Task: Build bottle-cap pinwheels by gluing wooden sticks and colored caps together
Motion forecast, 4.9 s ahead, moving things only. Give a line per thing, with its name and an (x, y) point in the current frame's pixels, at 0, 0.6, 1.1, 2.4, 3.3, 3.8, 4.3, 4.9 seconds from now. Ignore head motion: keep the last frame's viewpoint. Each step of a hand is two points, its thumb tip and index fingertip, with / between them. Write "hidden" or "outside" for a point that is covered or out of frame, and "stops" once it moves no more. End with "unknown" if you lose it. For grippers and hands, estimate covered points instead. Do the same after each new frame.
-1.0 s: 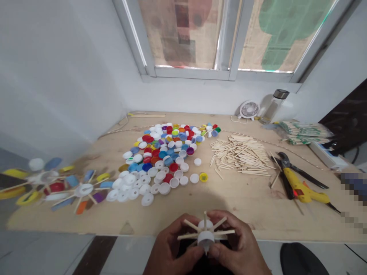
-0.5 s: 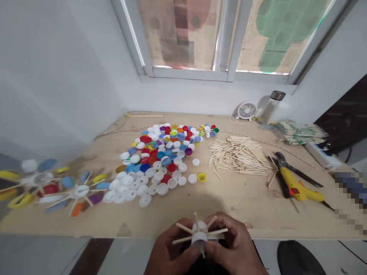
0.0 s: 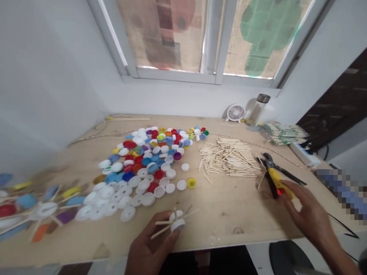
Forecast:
white cap hub with wooden spokes: (177, 222) (173, 214) (172, 216) (172, 216) (172, 216) (170, 216) (170, 215) (164, 215)
yellow hot glue gun: (279, 184) (281, 185) (269, 205) (210, 225) (213, 223) (210, 230) (267, 209) (281, 185)
left hand: (178, 228)/(171, 219) (176, 219)/(171, 213) (176, 220)/(170, 212) (173, 223)/(168, 213) (173, 221)/(167, 213) (172, 218)/(165, 213) (171, 217)/(164, 213) (166, 217)/(158, 212)
right hand: (282, 197)/(278, 185) (291, 194)/(281, 183) (270, 207)/(262, 194) (209, 233)/(217, 241) (212, 230)/(221, 239) (209, 240)/(218, 244) (267, 210)/(260, 200) (288, 193)/(279, 181)

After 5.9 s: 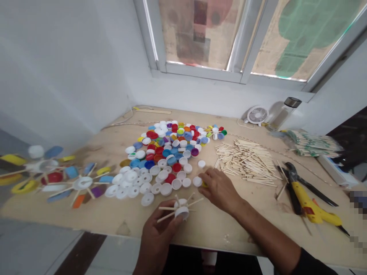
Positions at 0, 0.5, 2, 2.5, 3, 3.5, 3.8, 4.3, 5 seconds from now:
white cap hub with wooden spokes: (181, 209) (182, 210) (190, 213) (190, 213) (189, 213) (195, 218) (198, 220) (194, 220) (186, 216)
yellow bottle cap: (205, 183) (211, 193) (208, 206) (207, 207) (206, 207) (216, 215) (215, 222) (211, 225) (202, 228)
left hand: (183, 213)/(175, 205) (183, 213)/(176, 204) (194, 218)/(187, 209) (193, 217)/(186, 210) (192, 217)/(183, 208) (197, 224)/(190, 209) (196, 228)/(194, 212) (198, 231)/(190, 211) (189, 224)/(185, 209)
right hand: (202, 189)/(199, 180) (212, 197)/(206, 190) (208, 215)/(199, 196) (205, 217)/(198, 196) (204, 218)/(199, 197) (208, 227)/(204, 198) (203, 233)/(200, 203) (200, 229)/(198, 200) (210, 217)/(204, 205)

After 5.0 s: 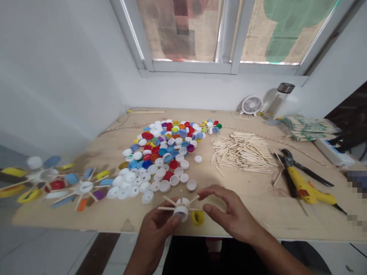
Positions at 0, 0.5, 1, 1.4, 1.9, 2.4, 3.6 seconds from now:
white cap hub with wooden spokes: (182, 209) (173, 204) (175, 205) (184, 205) (186, 203) (184, 204) (183, 205)
yellow hot glue gun: (303, 186) (303, 186) (303, 186) (303, 186) (301, 185) (303, 201) (224, 230)
yellow bottle cap: (198, 218) (189, 211) (190, 210) (199, 208) (201, 205) (199, 203) (196, 199)
white bottle cap: (192, 185) (192, 185) (197, 187) (207, 191) stops
left hand: (183, 215)/(182, 202) (172, 206)/(167, 206) (177, 211)/(174, 202) (187, 211)/(181, 202) (189, 207)/(181, 197) (188, 208)/(182, 198) (186, 211)/(180, 201)
right hand: (203, 207)/(198, 197) (206, 192)/(200, 185) (198, 191)/(196, 189) (236, 194)/(229, 182) (314, 199)/(304, 183) (295, 209)/(289, 196) (221, 230)/(226, 237)

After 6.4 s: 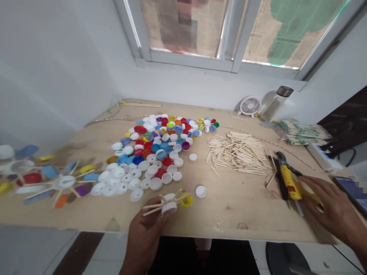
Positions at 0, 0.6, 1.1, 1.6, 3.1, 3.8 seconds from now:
white cap hub with wooden spokes: (169, 203) (170, 204) (172, 203) (173, 205) (176, 208) (186, 220)
yellow bottle cap: (186, 200) (186, 202) (187, 203) (187, 206) (188, 214) (191, 239)
white bottle cap: (201, 191) (200, 192) (205, 193) (196, 197) (196, 206) hidden
left hand: (170, 210)/(162, 199) (171, 211)/(166, 199) (174, 210)/(171, 198) (177, 211)/(172, 200) (179, 213)/(175, 203) (185, 232)/(183, 200)
right hand: (301, 194)/(296, 180) (201, 200)/(197, 189) (204, 202)/(199, 189) (194, 206)/(189, 193) (197, 212)/(194, 193) (190, 226)/(188, 200)

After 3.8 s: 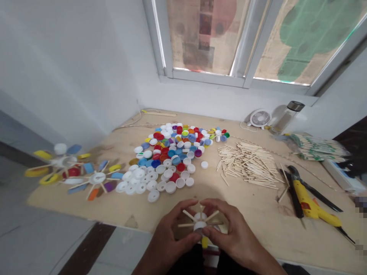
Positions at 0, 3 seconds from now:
right hand: (204, 228)/(201, 204) (200, 160)/(197, 156)

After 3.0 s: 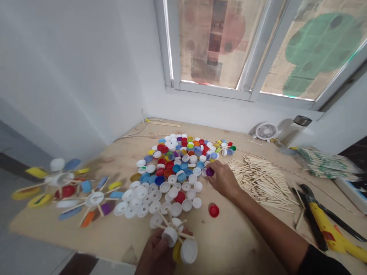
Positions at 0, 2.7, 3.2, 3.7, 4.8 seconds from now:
purple bottle cap: (210, 172) (206, 206) stops
light blue bottle cap: hidden (201, 164) (204, 160) (202, 220) (206, 219)
right hand: (209, 177)/(206, 172) (203, 163)/(202, 164) (207, 160)/(205, 163) (202, 208)/(201, 213) (180, 181)/(184, 175)

